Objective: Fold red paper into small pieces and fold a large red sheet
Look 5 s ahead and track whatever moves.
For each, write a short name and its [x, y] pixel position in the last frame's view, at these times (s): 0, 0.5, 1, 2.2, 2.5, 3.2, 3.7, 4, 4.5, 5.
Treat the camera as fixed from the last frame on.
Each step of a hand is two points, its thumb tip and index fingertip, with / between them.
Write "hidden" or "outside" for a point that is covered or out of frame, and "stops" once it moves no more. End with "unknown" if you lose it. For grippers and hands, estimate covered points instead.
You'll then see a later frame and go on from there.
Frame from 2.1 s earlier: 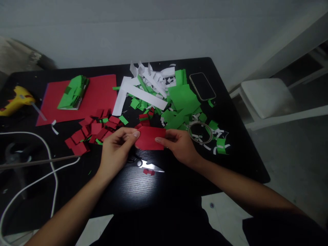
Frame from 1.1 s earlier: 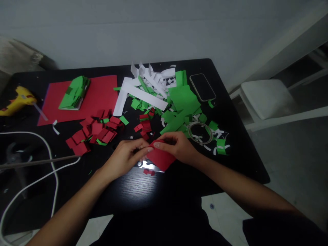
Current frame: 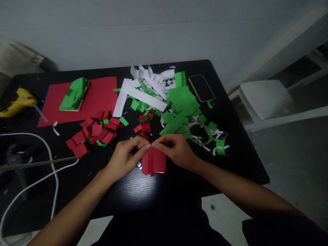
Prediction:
small creased red paper: [154, 160] [152, 157] [152, 164] [147, 153] [147, 148] [147, 147] stops
left hand: [150, 147]/[149, 148] [146, 145]/[146, 147] [149, 149]/[148, 152] [148, 145]/[147, 136] [147, 141]/[144, 134] [144, 142]/[147, 139] [141, 142]/[149, 142] [144, 143]/[140, 138] [145, 140]/[134, 133] [145, 139]/[139, 131]
right hand: [152, 146]/[151, 147] [154, 143]/[153, 144] [153, 150]/[153, 151] [153, 144]/[152, 139] [154, 140]/[155, 136] [156, 140]/[159, 138] [155, 140]/[156, 138] [155, 140]/[160, 134] [153, 138]/[154, 137] [154, 139]/[155, 140]

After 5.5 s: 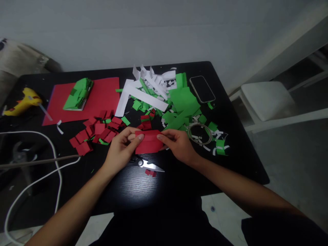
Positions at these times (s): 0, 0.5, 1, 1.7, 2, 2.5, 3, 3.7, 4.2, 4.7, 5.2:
small creased red paper: [150, 141] [150, 142] [149, 141] [150, 139] [150, 140] [151, 142] [150, 147] [149, 140] [150, 131] stops
left hand: [145, 135]/[143, 135] [145, 137]/[143, 136] [145, 137]/[143, 135] [145, 139]/[139, 143] [144, 137]/[138, 143] [147, 138]/[139, 145] [151, 143]/[149, 143] [143, 136]/[142, 138] [144, 141]/[143, 132] [144, 138]/[141, 139] [146, 137]/[138, 141]
right hand: [156, 137]/[157, 137] [157, 136]/[158, 136] [155, 140]/[157, 136] [156, 138]/[159, 137] [156, 137]/[158, 137] [156, 138]/[159, 139] [154, 142]/[155, 143] [158, 136]/[159, 134] [158, 141]/[158, 135] [156, 140]/[159, 138] [157, 138]/[163, 136]

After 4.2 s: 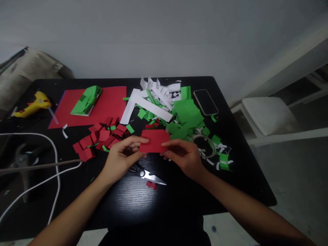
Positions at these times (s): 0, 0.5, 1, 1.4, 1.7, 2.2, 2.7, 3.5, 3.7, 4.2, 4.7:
small creased red paper: [154, 141] [154, 139] [154, 141] [156, 141] [154, 141] [154, 142] [154, 156] [154, 155] [154, 155] [149, 153] [154, 146]
left hand: [148, 151]/[148, 142] [148, 148]/[145, 149] [150, 147]/[142, 150] [150, 149]/[148, 142] [149, 149]/[150, 149] [153, 152]/[152, 145] [150, 149]/[151, 148] [150, 149]/[151, 146] [149, 147]/[148, 147] [145, 143]/[144, 145] [152, 156]/[150, 147]
right hand: [162, 153]/[162, 145] [161, 151]/[163, 149] [161, 149]/[168, 147] [162, 147]/[161, 146] [162, 148]/[161, 147] [161, 150]/[159, 145] [160, 150]/[159, 147] [161, 147]/[160, 146] [163, 148]/[159, 142] [157, 166]/[154, 156] [161, 150]/[160, 146]

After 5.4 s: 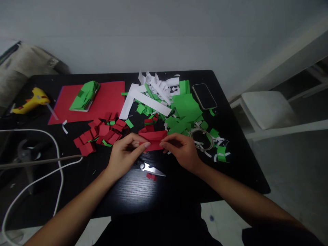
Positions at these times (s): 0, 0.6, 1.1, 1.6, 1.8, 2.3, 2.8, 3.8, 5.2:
left hand: [148, 144]/[146, 144] [150, 142]/[140, 146] [146, 140]/[147, 138] [150, 144]/[148, 144] [148, 142]/[146, 144] [147, 142]/[141, 146] [148, 141]/[140, 145] [147, 139]/[137, 136] [146, 141]/[151, 142]
right hand: [159, 145]/[162, 143] [160, 144]/[164, 138] [158, 146]/[159, 138] [157, 150]/[159, 141] [156, 152]/[159, 141] [156, 151]/[158, 143] [156, 152]/[159, 142] [158, 151]/[157, 141] [164, 140]/[160, 143]

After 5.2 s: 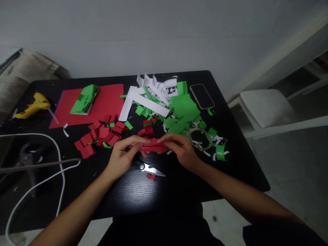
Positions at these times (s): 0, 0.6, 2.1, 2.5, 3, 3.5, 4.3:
left hand: [145, 142]/[150, 142] [141, 145]/[151, 147] [150, 145]/[152, 144] [151, 144]/[153, 144] [151, 144]/[153, 145] [151, 147]/[153, 148] [149, 146]/[151, 146]
right hand: [163, 140]/[159, 143] [158, 146]/[158, 140] [157, 146]/[155, 142] [159, 146]/[153, 141] [159, 145]/[153, 142] [156, 147]/[155, 146] [158, 144]/[158, 144]

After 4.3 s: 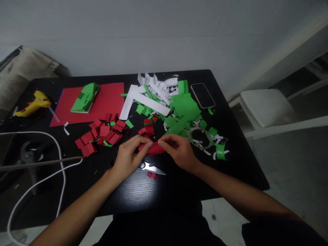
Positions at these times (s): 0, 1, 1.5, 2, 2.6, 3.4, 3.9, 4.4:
small creased red paper: [153, 148] [155, 143] [155, 147] [154, 150] [146, 144] [144, 142] [143, 141] [142, 144]
left hand: [150, 145]/[151, 145] [144, 139]/[144, 143] [147, 143]/[148, 145] [149, 145]/[147, 150] [144, 138]/[144, 141] [140, 135]/[139, 131] [138, 138]/[140, 132] [142, 139]/[141, 135]
right hand: [158, 143]/[158, 143] [160, 137]/[162, 138] [158, 141]/[159, 142] [155, 142]/[158, 143] [149, 135]/[149, 128] [146, 138]/[151, 131] [148, 136]/[148, 129] [145, 138]/[148, 134]

